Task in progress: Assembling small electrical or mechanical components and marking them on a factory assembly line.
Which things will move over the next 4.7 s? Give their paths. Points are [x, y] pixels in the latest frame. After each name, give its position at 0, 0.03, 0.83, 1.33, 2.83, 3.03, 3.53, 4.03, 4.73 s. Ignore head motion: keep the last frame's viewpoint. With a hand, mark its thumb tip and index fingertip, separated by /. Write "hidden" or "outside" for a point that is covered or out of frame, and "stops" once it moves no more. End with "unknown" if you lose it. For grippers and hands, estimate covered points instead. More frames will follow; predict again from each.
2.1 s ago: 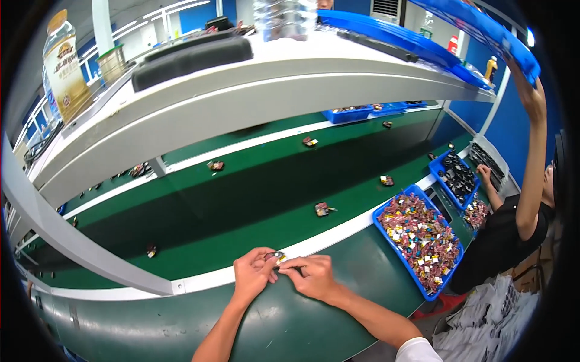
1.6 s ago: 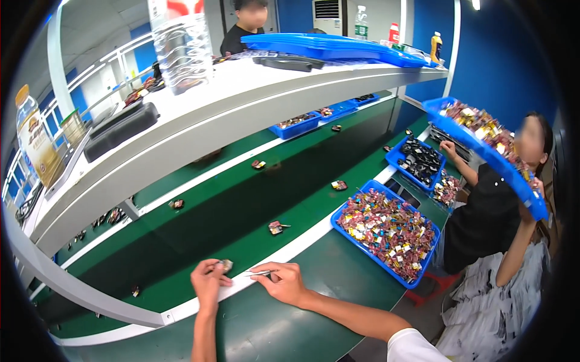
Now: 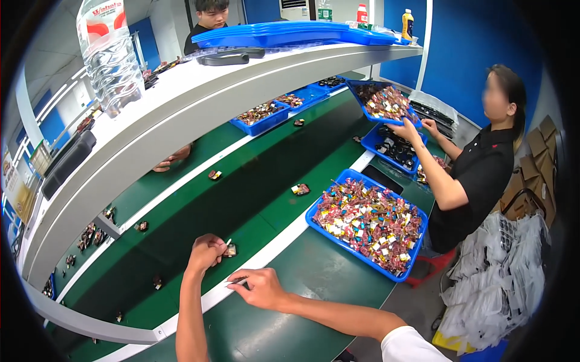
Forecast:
black tweezers: [238, 281] [238, 280] [245, 272] [249, 271] stops
small black wired component: [229, 250] [228, 250] [209, 283] [213, 284] [223, 284] stops
left hand: [225, 246]/[224, 246] [222, 248]/[221, 249] [212, 279]/[216, 276] [221, 278]/[223, 275] [228, 280]/[228, 273] stops
right hand: [230, 284]/[231, 277] [229, 284]/[230, 277] [238, 277]/[242, 273] [241, 277]/[243, 272] stops

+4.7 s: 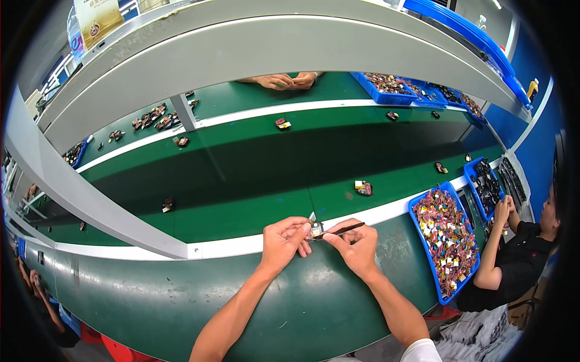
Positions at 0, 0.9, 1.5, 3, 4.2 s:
black tweezers: [342, 230] [338, 240] [328, 242] [361, 210] [340, 228]
small black wired component: [314, 229] [314, 234] [325, 237] [185, 208] [185, 208]
small black wired component: [363, 188] [363, 188] [363, 188] [358, 192] [308, 233]
left hand: [308, 226]/[312, 223] [311, 228]/[313, 222] [308, 226]/[308, 222] [316, 186]/[312, 191] [306, 222]/[306, 220]
right hand: [327, 234]/[331, 231] [324, 240]/[326, 238] [321, 240]/[322, 239] [350, 208]/[355, 205] [328, 232]/[332, 229]

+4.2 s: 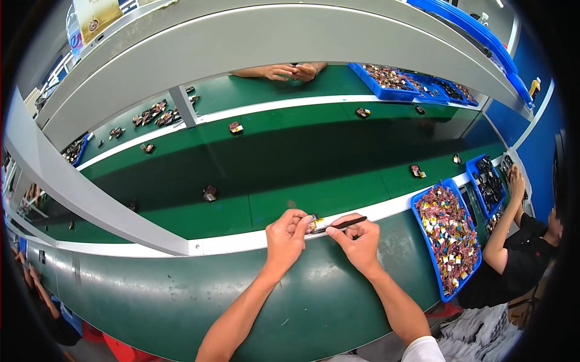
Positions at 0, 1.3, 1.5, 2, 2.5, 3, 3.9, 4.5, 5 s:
black tweezers: [343, 224] [345, 222] [346, 223] [343, 228] [344, 227] [342, 230] [332, 244] [334, 226] [333, 230]
small black wired component: [314, 224] [318, 228] [319, 227] [317, 228] [317, 228] [317, 227] [316, 228] [256, 183] [226, 189]
left hand: [308, 218]/[308, 216] [312, 220]/[314, 219] [311, 220]/[315, 217] [309, 221]/[315, 219] [310, 223]/[315, 219] [308, 222]/[312, 216] [310, 223]/[312, 220] [245, 175]/[244, 174] [354, 173]/[350, 170]
right hand: [330, 228]/[334, 225] [331, 228]/[334, 223] [332, 227]/[335, 222] [328, 232]/[331, 228] [328, 231]/[332, 228] [327, 233]/[331, 227] [323, 242]/[322, 242] [329, 225]/[333, 224] [326, 229]/[330, 227]

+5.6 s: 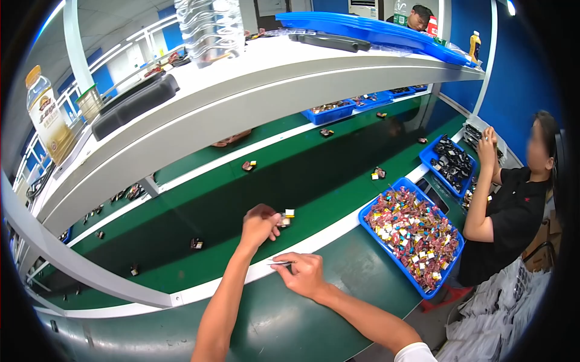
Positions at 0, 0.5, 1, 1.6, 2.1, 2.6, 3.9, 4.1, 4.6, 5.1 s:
black tweezers: [282, 263] [294, 252] [294, 255] [296, 253] [297, 256] [296, 258] [288, 268] [285, 274] [284, 275] [281, 269]
small black wired component: [284, 219] [240, 262] [237, 262] [237, 264] [234, 265] [232, 264] [227, 266] [225, 267] [231, 272] [192, 258]
left hand: [279, 218]/[277, 219] [257, 256]/[259, 253] [264, 257]/[267, 255] [265, 258]/[269, 254] [264, 258]/[269, 254] [264, 258]/[268, 254] [264, 260]/[268, 256] [268, 263]/[269, 257] [269, 256]/[267, 253] [205, 243]/[196, 239]
right hand: [276, 263]/[279, 260] [284, 258]/[287, 253] [283, 261]/[286, 255] [286, 261]/[287, 256] [284, 262]/[286, 257] [283, 263]/[285, 259] [279, 270]/[280, 267] [278, 272]/[276, 272] [279, 272]/[277, 273] [275, 270]/[277, 268]

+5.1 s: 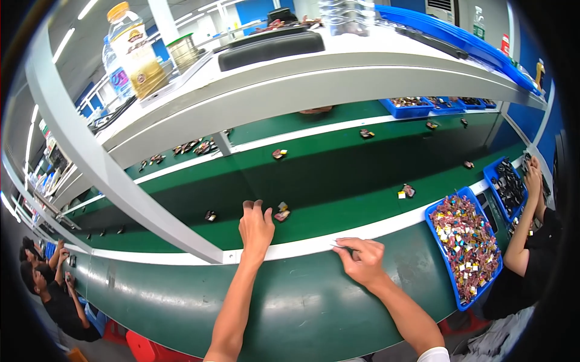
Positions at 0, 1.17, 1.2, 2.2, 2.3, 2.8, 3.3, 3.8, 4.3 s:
black tweezers: [344, 247] [338, 259] [337, 259] [337, 250] [340, 249] [362, 231] [355, 239] stops
small black wired component: [407, 191] [398, 194] [398, 194] [327, 212] [318, 220] [315, 233] [317, 238] [320, 239] [323, 238]
left hand: [270, 209]/[261, 203] [391, 196]/[391, 188] [391, 197]/[389, 188] [319, 213]/[322, 203] [312, 219]/[316, 209] [314, 228]/[314, 228] [320, 235]/[318, 235] [324, 237]/[320, 237] [324, 238]/[325, 233]
right hand: [338, 247]/[341, 245] [331, 253]/[334, 251] [331, 254]/[334, 250] [330, 250]/[335, 249] [332, 249]/[337, 248] [352, 234]/[356, 230] [343, 243]/[347, 240] stops

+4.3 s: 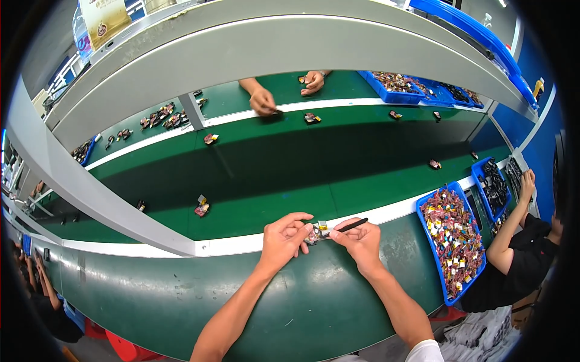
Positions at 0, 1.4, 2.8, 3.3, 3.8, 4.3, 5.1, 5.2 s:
black tweezers: [348, 227] [344, 237] [338, 247] [332, 255] [341, 232] [347, 229] stops
small black wired component: [316, 232] [315, 232] [316, 234] [315, 237] [265, 196] [237, 208] stops
left hand: [309, 227]/[310, 220] [307, 227]/[314, 222] [309, 230]/[312, 224] [313, 233]/[312, 228] [265, 194]/[260, 188] [351, 299]/[349, 307] outside outside
right hand: [333, 233]/[335, 229] [328, 239]/[333, 235] [325, 244]/[328, 242] [323, 249]/[321, 251] [331, 232]/[336, 226] [336, 229]/[340, 230] [340, 229]/[345, 224] [340, 229]/[344, 225]

